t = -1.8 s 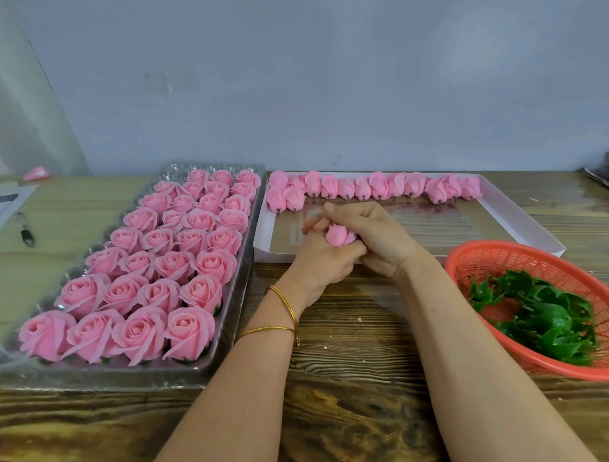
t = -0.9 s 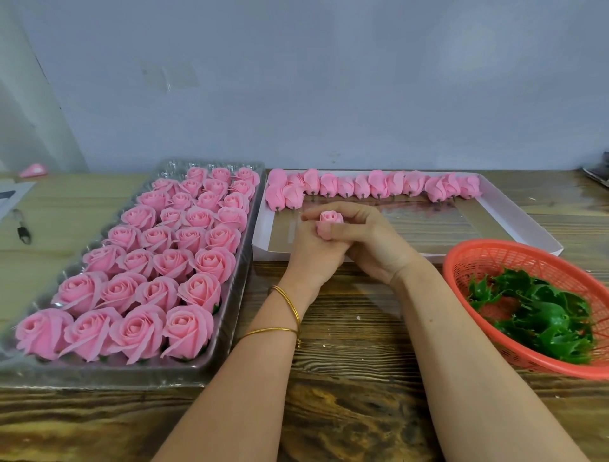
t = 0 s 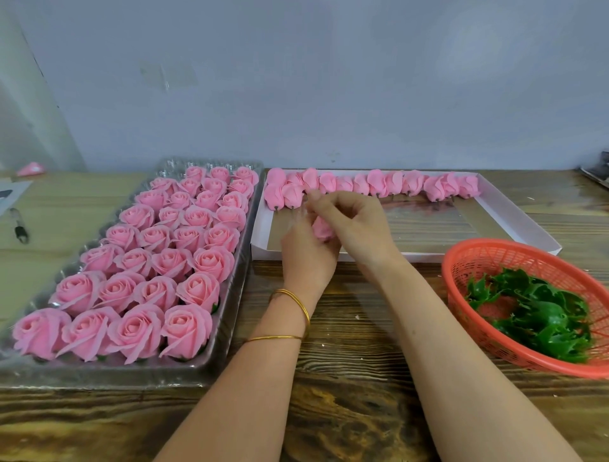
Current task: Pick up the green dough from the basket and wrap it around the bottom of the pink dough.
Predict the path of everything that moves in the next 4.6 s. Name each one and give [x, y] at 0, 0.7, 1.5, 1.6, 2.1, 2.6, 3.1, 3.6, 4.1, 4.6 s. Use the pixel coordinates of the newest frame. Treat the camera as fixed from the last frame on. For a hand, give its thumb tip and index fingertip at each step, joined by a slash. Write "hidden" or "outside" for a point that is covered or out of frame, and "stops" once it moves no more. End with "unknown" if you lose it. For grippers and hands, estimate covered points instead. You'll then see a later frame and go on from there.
pink dough rose: [324, 229] [320, 224] [323, 227] [322, 227] [329, 223] [312, 221] [332, 232] [329, 221] [323, 220] [328, 226]
left hand: [334, 217]/[335, 211] [331, 218]/[331, 218] [338, 220]/[336, 224] [330, 219]/[334, 221] [328, 215]/[333, 220] [314, 215]/[320, 216] [336, 228]/[340, 233] [332, 212]/[334, 214] [334, 219]/[339, 226] [348, 224]/[343, 220]
right hand: [310, 194]/[308, 216] [311, 229]/[305, 209] [324, 198]/[318, 205] [317, 195]/[312, 213] [301, 213]/[296, 215] [297, 229]/[292, 200] [326, 186]/[302, 213] [296, 214]/[295, 214] [308, 236]/[302, 210] [329, 199]/[323, 196]

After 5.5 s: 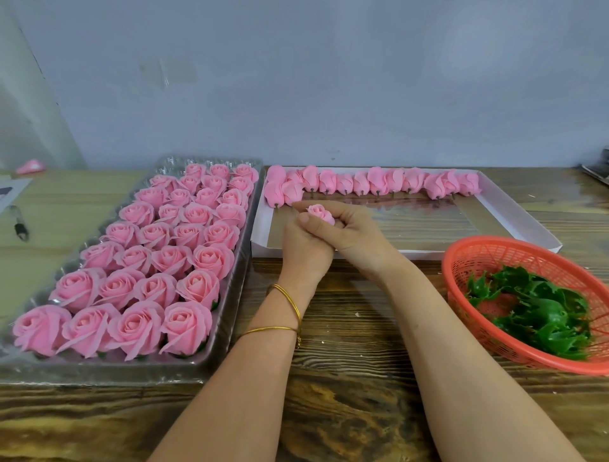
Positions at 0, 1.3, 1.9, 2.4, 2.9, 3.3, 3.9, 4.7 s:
pink dough rose: [321, 215] [328, 221] [329, 225] [339, 232] [326, 225] [326, 224] [328, 224] [340, 238]
left hand: [332, 212]/[344, 223] [330, 215]/[335, 221] [339, 218]/[343, 224] [363, 232]/[358, 217] [358, 222]/[357, 213] [355, 230]/[351, 224] [355, 233]/[357, 225] [364, 253]/[358, 255]
right hand: [302, 219]/[294, 205] [307, 209]/[302, 229] [305, 207]/[302, 199] [325, 195]/[317, 224] [321, 199]/[302, 218] [324, 203]/[299, 213] [336, 198]/[314, 204] [317, 214]/[311, 230]

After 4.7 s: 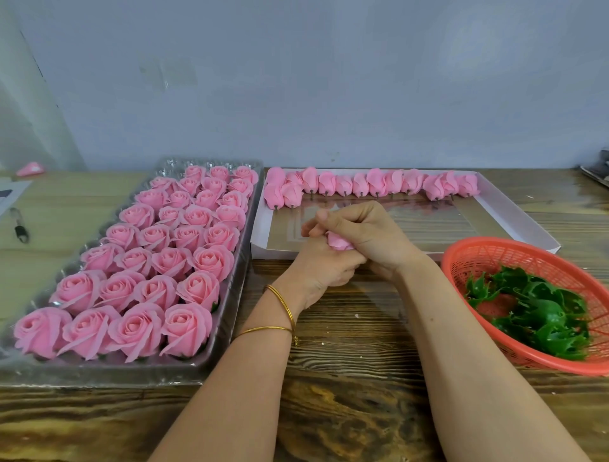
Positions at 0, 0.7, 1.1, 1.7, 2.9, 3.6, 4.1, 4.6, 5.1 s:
pink dough rose: [340, 239] [342, 231] [340, 231] [334, 231] [325, 225] [320, 231] [328, 223] [325, 222] [318, 225]
left hand: [364, 255]/[358, 256] [365, 256]/[358, 256] [368, 254]/[363, 253] [363, 249]/[363, 237] [328, 213]/[339, 225] [330, 220]/[336, 231] [331, 218]/[336, 227] [324, 214]/[333, 220] [333, 221]/[337, 221]
right hand: [317, 216]/[311, 232] [309, 241]/[302, 233] [309, 248]/[301, 232] [334, 186]/[310, 214] [294, 216]/[290, 217] [315, 203]/[300, 218] [308, 215]/[299, 225] [297, 210]/[290, 211] [315, 194]/[294, 205]

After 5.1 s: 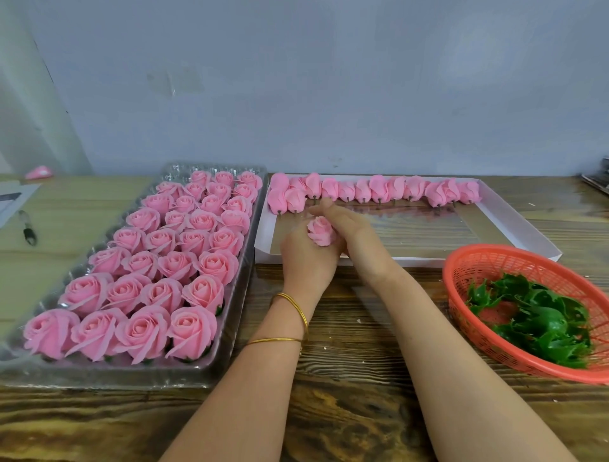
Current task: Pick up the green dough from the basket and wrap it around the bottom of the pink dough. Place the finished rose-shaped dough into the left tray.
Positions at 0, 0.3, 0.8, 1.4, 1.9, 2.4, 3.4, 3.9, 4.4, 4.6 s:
pink dough rose: [321, 231] [312, 224] [305, 219] [311, 219] [315, 214] [317, 229] [318, 231] [294, 173] hidden hidden
left hand: [336, 227]/[340, 227] [335, 226]/[336, 223] [337, 217]/[326, 217] [350, 220]/[344, 208] [348, 218]/[317, 191] [333, 227]/[327, 197] [329, 224]/[330, 215] [303, 157]/[309, 156] unknown
right hand: [319, 201]/[298, 211] [339, 208]/[323, 208] [317, 242]/[307, 228] [324, 243]/[311, 227] [316, 243]/[310, 215] [333, 242]/[312, 221] [326, 245]/[330, 219] [323, 240]/[330, 207] unknown

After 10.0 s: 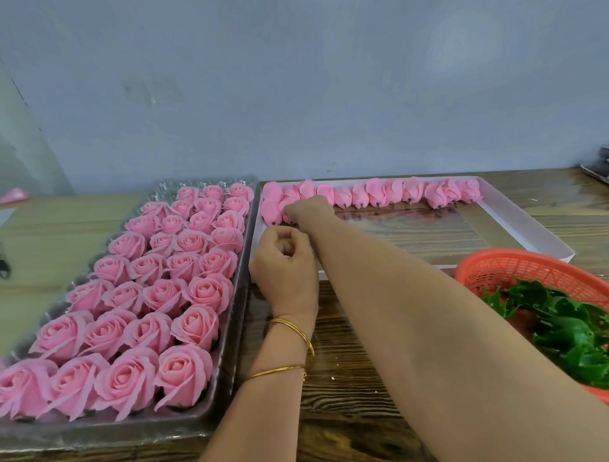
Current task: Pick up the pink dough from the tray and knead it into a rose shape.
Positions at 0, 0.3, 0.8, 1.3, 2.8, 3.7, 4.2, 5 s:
pink dough rose: [287, 207] [286, 206] [286, 207] [309, 205] [319, 233] [329, 245] [329, 251] [321, 240]
left hand: [295, 229]/[303, 236] [295, 229]/[303, 237] [293, 230]/[301, 237] [289, 229]/[298, 234] [350, 239]/[337, 227] [355, 237]/[351, 230] [351, 245]/[349, 244] [351, 232]/[344, 228]
right hand: [283, 209]/[290, 211] [282, 210]/[290, 209] [281, 209]/[292, 210] [304, 205]/[321, 206] [323, 257]/[314, 244] [331, 222]/[331, 221] [319, 237]/[326, 230] [326, 283]/[320, 234]

